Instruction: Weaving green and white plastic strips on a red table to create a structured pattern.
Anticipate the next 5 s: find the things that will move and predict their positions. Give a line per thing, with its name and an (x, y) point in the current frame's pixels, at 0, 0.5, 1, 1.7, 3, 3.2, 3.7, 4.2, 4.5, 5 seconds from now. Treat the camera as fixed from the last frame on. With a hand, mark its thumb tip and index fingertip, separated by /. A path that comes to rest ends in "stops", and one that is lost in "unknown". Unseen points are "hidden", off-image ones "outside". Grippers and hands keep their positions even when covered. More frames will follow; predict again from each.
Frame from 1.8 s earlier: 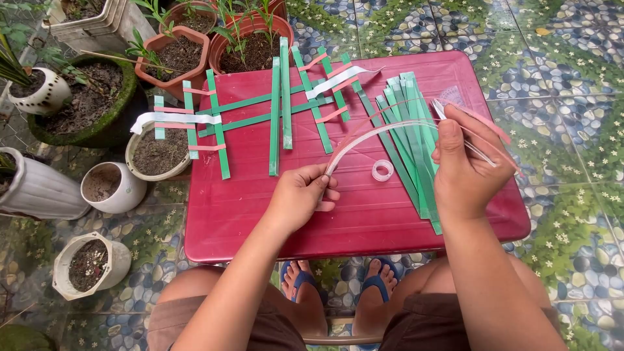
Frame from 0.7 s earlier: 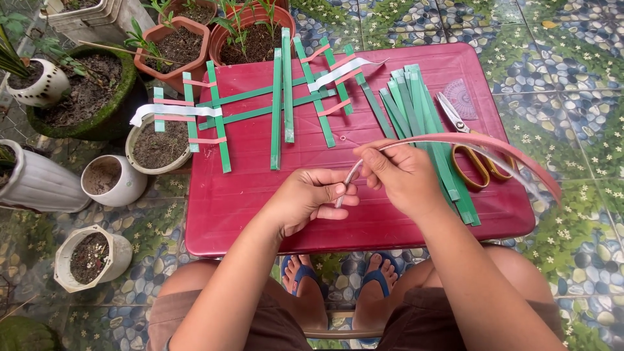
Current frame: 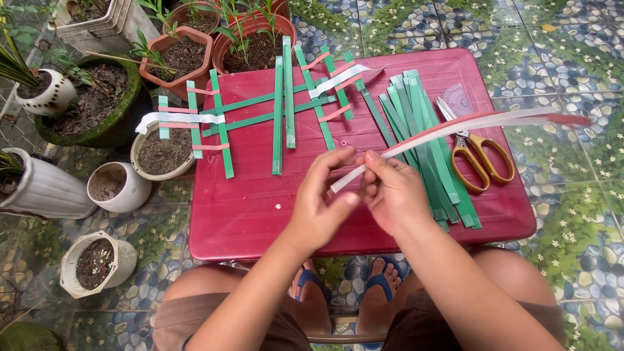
bunch of pink and white plastic strips: (453, 127) (398, 134) (379, 134) (366, 144) (364, 148) (363, 150) (367, 156) (363, 161) (364, 166) (386, 174)
left hand: (360, 197)/(352, 148) (375, 212)/(377, 167) (370, 209)/(384, 198) (349, 193)/(365, 206) (345, 184)/(360, 212) (335, 177)/(348, 206) (304, 158)/(320, 179) (308, 164)/(324, 188) (297, 164)/(309, 190) (302, 175)/(303, 198)
right hand: (367, 149)/(370, 163) (343, 162)/(351, 175) (347, 186)/(364, 194) (338, 191)/(345, 200) (341, 191)/(355, 200) (338, 185)/(350, 198) (344, 173)/(346, 185) (340, 178)/(348, 191) (351, 169)/(332, 181) (376, 159)/(366, 166)

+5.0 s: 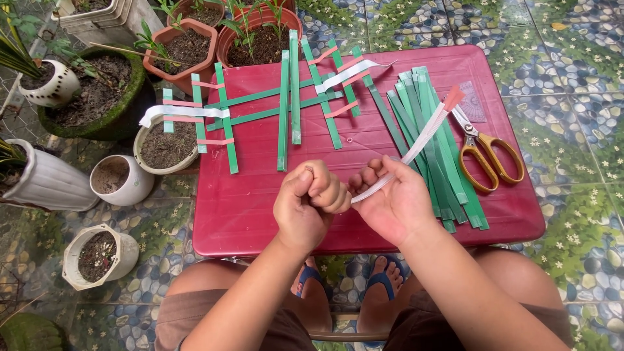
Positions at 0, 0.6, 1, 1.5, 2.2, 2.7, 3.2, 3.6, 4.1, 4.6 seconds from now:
bunch of pink and white plastic strips: (395, 173) (422, 161) (418, 155) (418, 158) (415, 159) (384, 171) (403, 165) (419, 176) (405, 168) (382, 182)
left hand: (310, 173)/(311, 195) (343, 184)/(337, 201) (363, 194)/(354, 212) (377, 207)/(373, 225) (348, 184)/(341, 201) (346, 183)/(343, 200) (279, 164)/(286, 182) (318, 197)/(321, 220) (347, 193)/(342, 213) (357, 192)/(350, 208)
right hand: (384, 158)/(373, 164) (399, 150)/(409, 175) (394, 148)/(405, 177) (393, 152)/(403, 181) (383, 156)/(400, 182) (360, 168)/(364, 187) (417, 152)/(353, 144) (380, 163)/(329, 153) (395, 154)/(335, 149) (389, 152)/(324, 157)

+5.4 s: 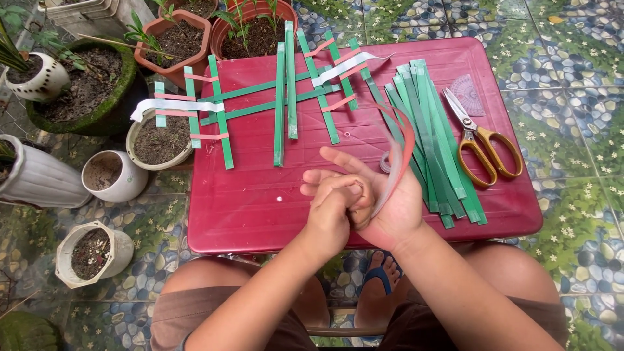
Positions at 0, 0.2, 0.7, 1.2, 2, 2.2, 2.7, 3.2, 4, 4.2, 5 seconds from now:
bunch of pink and white plastic strips: (396, 175) (391, 180) (437, 169) (290, 104) (362, 179) (330, 133) (356, 135) (371, 138) (351, 153) (345, 157) (351, 156)
left hand: (359, 192)/(353, 210) (364, 195)/(361, 216) (325, 178)/(329, 199) (261, 192)/(286, 191) (449, 273)/(440, 266) (367, 238)/(344, 255) (276, 174)/(290, 193) (270, 144)/(280, 168) (319, 145)/(314, 171) (325, 152)/(315, 174) (318, 143)/(320, 169)
right hand: (393, 143)/(324, 154) (412, 137)/(335, 144) (433, 131)/(357, 132) (557, 104)/(419, 59) (549, 108)/(412, 61) (472, 130)/(429, 173) (340, 158)/(324, 163) (337, 160)/(332, 166) (338, 169)/(334, 192) (335, 174)/(332, 198) (341, 175)/(325, 173)

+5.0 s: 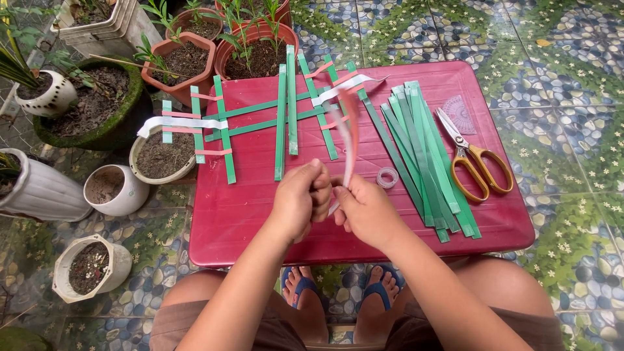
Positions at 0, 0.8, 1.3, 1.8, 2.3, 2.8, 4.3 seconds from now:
bunch of pink and white plastic strips: (348, 171) (368, 158) (390, 155) (374, 165) (368, 168) (367, 172) (333, 183)
left hand: (317, 159)/(319, 182) (293, 152)/(294, 179) (269, 154)/(293, 158) (289, 152)/(302, 142) (320, 168)/(317, 140) (328, 174)/(331, 163) (335, 171)/(332, 167)
right hand: (339, 188)/(324, 187) (349, 181)/(339, 178) (374, 168)/(361, 165) (368, 184)/(357, 187) (363, 188)/(357, 199) (359, 181)/(356, 196) (334, 188)/(337, 209)

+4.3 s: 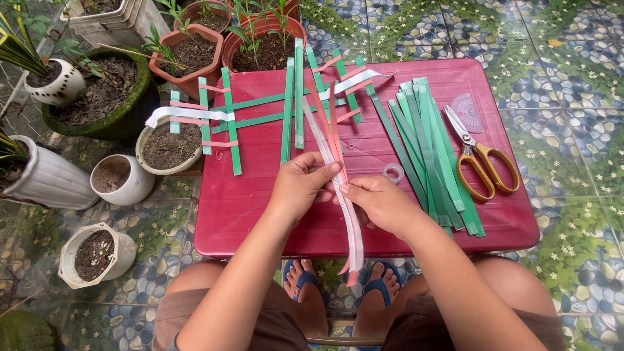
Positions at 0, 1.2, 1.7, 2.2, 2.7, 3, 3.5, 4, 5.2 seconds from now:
bunch of pink and white plastic strips: (338, 177) (314, 187) (313, 192) (329, 219) (332, 220) (333, 220) (335, 221) (333, 223) (410, 144)
small bunch of green plastic strips: (293, 105) (293, 105) (293, 105) (293, 105) (293, 105) (293, 105) (293, 105) (293, 105) (290, 86)
left hand: (340, 166)/(337, 162) (314, 181)/(314, 176) (317, 177)/(313, 186) (321, 204)/(319, 218) (297, 223)/(305, 197) (289, 215)/(294, 211) (294, 220)/(294, 206) (296, 206)/(297, 193) (285, 136)/(270, 125)
right hand: (339, 183)/(341, 204) (401, 159)/(395, 157) (360, 202)/(369, 188) (337, 230)/(341, 220) (344, 229)/(346, 221) (360, 225)/(363, 222) (357, 223)/(365, 220) (351, 232)/(355, 224) (420, 155)/(425, 156)

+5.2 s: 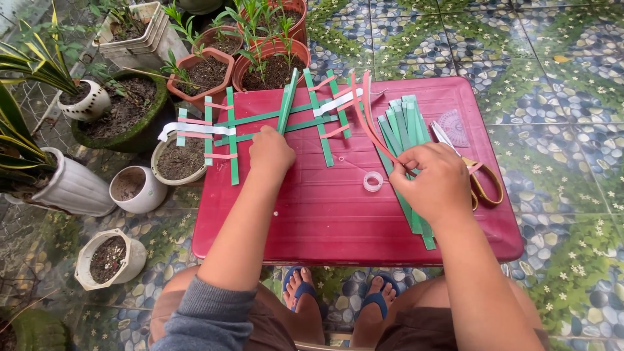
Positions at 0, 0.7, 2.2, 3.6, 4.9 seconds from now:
bunch of pink and white plastic strips: (390, 156) (406, 150) (444, 136) (416, 147) (414, 148)
small bunch of green plastic strips: (287, 103) (336, 66) (349, 225) (258, 147) (250, 151)
left hand: (282, 148)/(269, 138) (345, 126)/(330, 127) (304, 266)/(295, 259) (245, 187)/(239, 169) (239, 162)/(237, 146)
right hand: (400, 167)/(403, 167) (413, 158)/(415, 158) (449, 147)/(448, 145) (419, 157)/(424, 153) (415, 159)/(420, 155)

